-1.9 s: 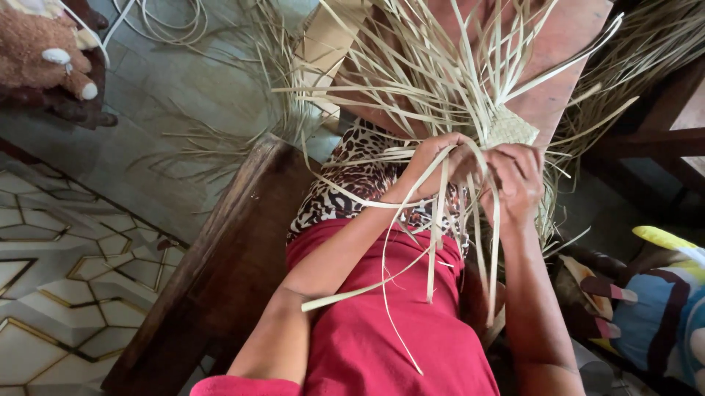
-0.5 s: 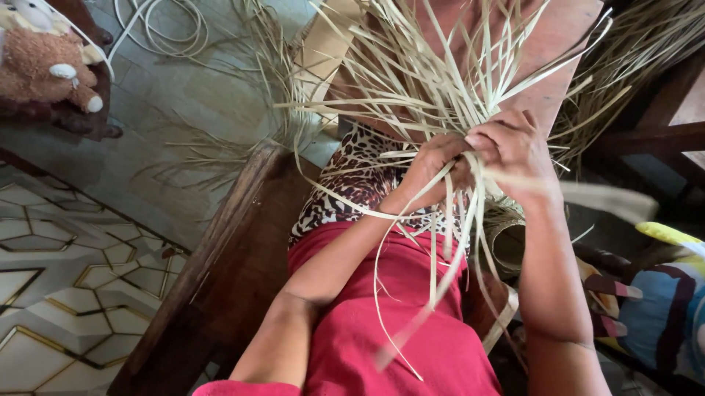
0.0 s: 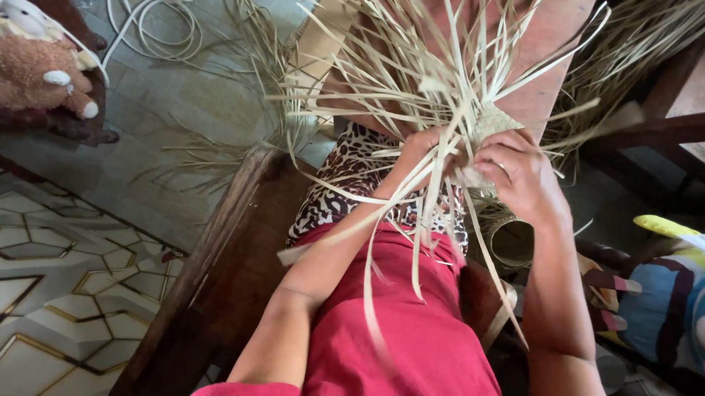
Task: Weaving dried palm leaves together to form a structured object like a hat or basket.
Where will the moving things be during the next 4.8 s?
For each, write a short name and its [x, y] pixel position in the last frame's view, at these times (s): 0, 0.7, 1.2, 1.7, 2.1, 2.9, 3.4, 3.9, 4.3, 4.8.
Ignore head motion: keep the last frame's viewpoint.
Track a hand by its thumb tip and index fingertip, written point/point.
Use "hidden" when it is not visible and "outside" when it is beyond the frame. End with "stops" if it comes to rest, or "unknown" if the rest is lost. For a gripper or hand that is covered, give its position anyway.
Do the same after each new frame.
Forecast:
partly woven palm leaf basket: [481, 139] [495, 131] [484, 119] [449, 98] [425, 95] [422, 95] [424, 102] [449, 114] [455, 117] [448, 118]
left hand: [459, 153]/[464, 151] [474, 128]/[485, 113] [447, 95]/[430, 118] [415, 83]/[409, 89] [377, 78]/[379, 80] [373, 86]/[375, 91] [372, 89]/[366, 102] [400, 101]/[387, 109] [409, 111]/[392, 114] [399, 100]/[386, 109]
right hand: [479, 162]/[479, 161] [462, 153]/[478, 146] [472, 185]/[465, 183] [400, 227]/[397, 218] [541, 209]/[567, 187] [452, 139]/[466, 119] [447, 156]/[477, 127] [480, 153]/[512, 116] [483, 155]/[510, 120] [467, 154]/[512, 110]

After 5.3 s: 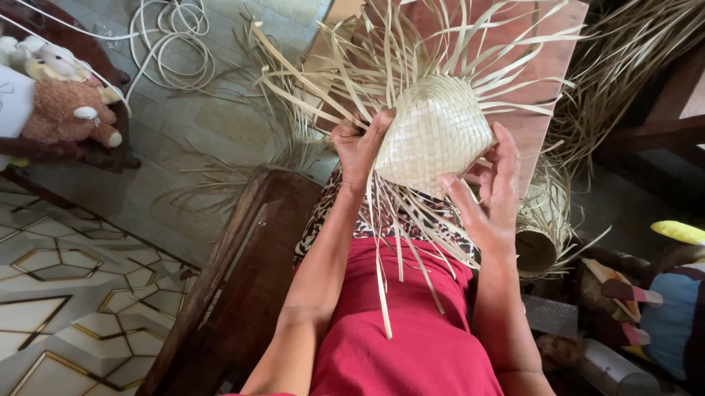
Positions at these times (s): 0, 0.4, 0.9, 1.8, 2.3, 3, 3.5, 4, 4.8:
partly woven palm leaf basket: [433, 134] [441, 123] [455, 133] [450, 134] [455, 133] [452, 133] [451, 141] [456, 144] [461, 143]
left hand: [390, 117]/[380, 127] [424, 125]/[406, 132] [442, 142]/[410, 150] [440, 145]/[434, 135] [449, 143]/[449, 132] [444, 110]/[431, 136] [410, 157]/[412, 168] [414, 161]/[421, 163] [434, 165]/[441, 166]
right hand: [445, 178]/[495, 128] [475, 149]/[510, 119] [460, 150]/[456, 141] [455, 137]/[445, 126] [451, 135]/[451, 131] [469, 128]/[454, 116] [458, 143]/[447, 134] [465, 156]/[450, 138] [439, 157]/[435, 146]

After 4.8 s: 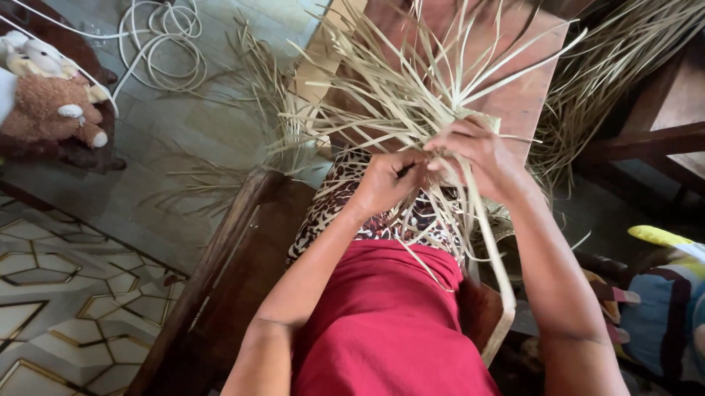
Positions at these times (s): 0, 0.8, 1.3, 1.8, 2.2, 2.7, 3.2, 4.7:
partly woven palm leaf basket: [456, 147] [456, 153] [461, 148] [461, 153] [463, 156] [463, 159] [462, 162] [459, 164]
left hand: [431, 167]/[437, 169] [424, 163]/[429, 165] [426, 159]/[436, 163] [432, 170]/[437, 171] [438, 163]/[441, 163] [440, 166]/[448, 163] [440, 171]/[441, 169] [452, 175]/[451, 179]
right hand: [435, 161]/[431, 150] [428, 158]/[439, 163] [449, 155]/[427, 163] [438, 158]/[443, 157] [446, 164]/[437, 166] [446, 163]/[453, 153] [463, 150]/[460, 163] [466, 156]/[462, 151]

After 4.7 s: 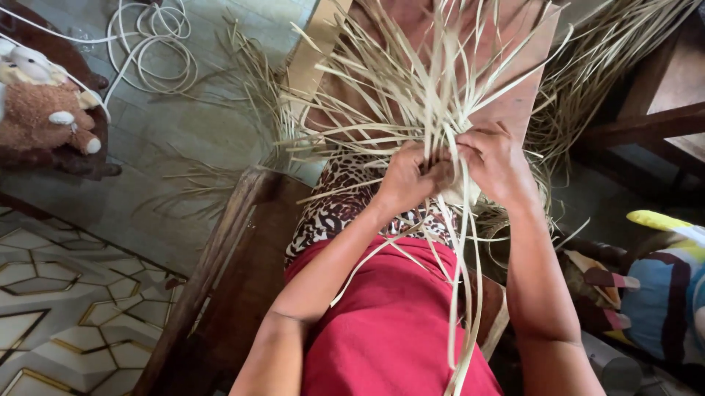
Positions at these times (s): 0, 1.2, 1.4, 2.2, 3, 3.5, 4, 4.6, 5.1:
left hand: [446, 169]/[446, 173] [456, 169]/[445, 175] [453, 173]/[443, 167] [441, 142]/[419, 175] [415, 172]/[418, 174] [426, 181]/[431, 182] [415, 175]/[419, 168] [422, 170]/[433, 170] [430, 179]/[438, 172]
right hand: [460, 149]/[456, 143] [459, 169]/[454, 157] [458, 165]/[447, 159] [440, 180]/[463, 207] [458, 178]/[460, 174] [433, 165]/[423, 158] [424, 161]/[432, 166] [442, 173]/[433, 179] [441, 158]/[435, 158]

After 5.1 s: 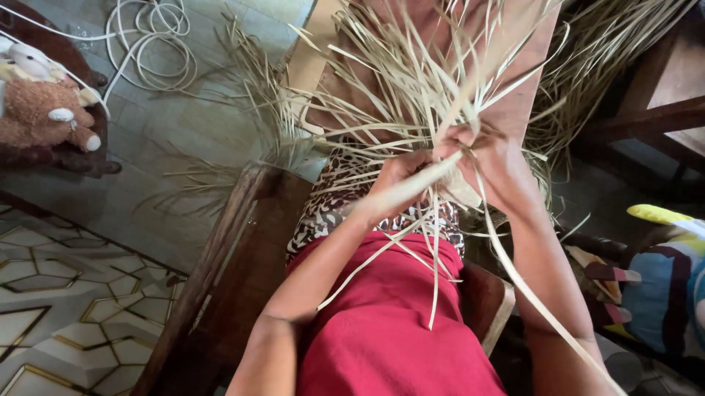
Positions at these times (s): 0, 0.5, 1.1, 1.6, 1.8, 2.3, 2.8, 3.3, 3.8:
left hand: [431, 171]/[439, 164] [438, 159]/[448, 161] [445, 165]/[447, 172] [444, 160]/[438, 167] [450, 170]/[446, 173] [447, 163]/[443, 175] [447, 163]/[439, 183] [440, 171]/[431, 183] [449, 173]/[425, 186]
right hand: [442, 149]/[436, 149] [447, 170]/[444, 173] [445, 156]/[451, 130] [449, 175]/[449, 170] [454, 158]/[450, 151] [455, 152]/[452, 147] [460, 178]/[453, 179] [472, 120]/[464, 120] [453, 155]/[459, 161]

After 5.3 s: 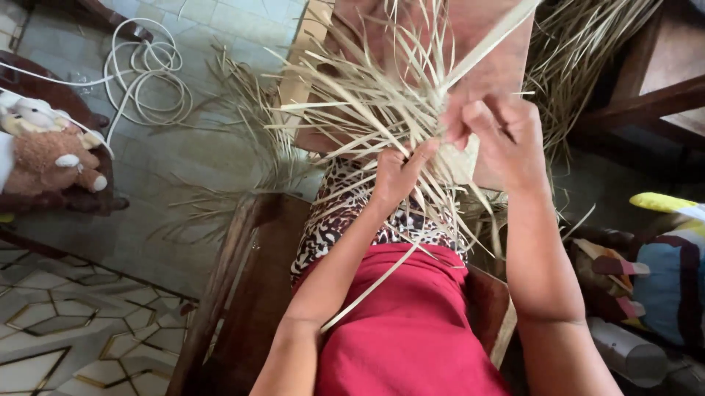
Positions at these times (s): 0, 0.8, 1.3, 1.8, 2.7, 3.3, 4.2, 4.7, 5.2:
left hand: [437, 144]/[424, 171] [441, 153]/[426, 147] [441, 154]/[422, 159] [436, 155]/[412, 136] [439, 143]/[433, 158] [440, 147]/[433, 159] [413, 134]/[414, 148] [415, 162]/[406, 170] [421, 174]/[425, 172]
right hand: [454, 112]/[447, 110] [447, 143]/[428, 137] [446, 135]/[446, 129] [445, 136]/[443, 132] [447, 139]/[447, 137] [437, 155]/[442, 153] [457, 134]/[447, 131] [456, 137]/[442, 132] [474, 150]/[459, 125]

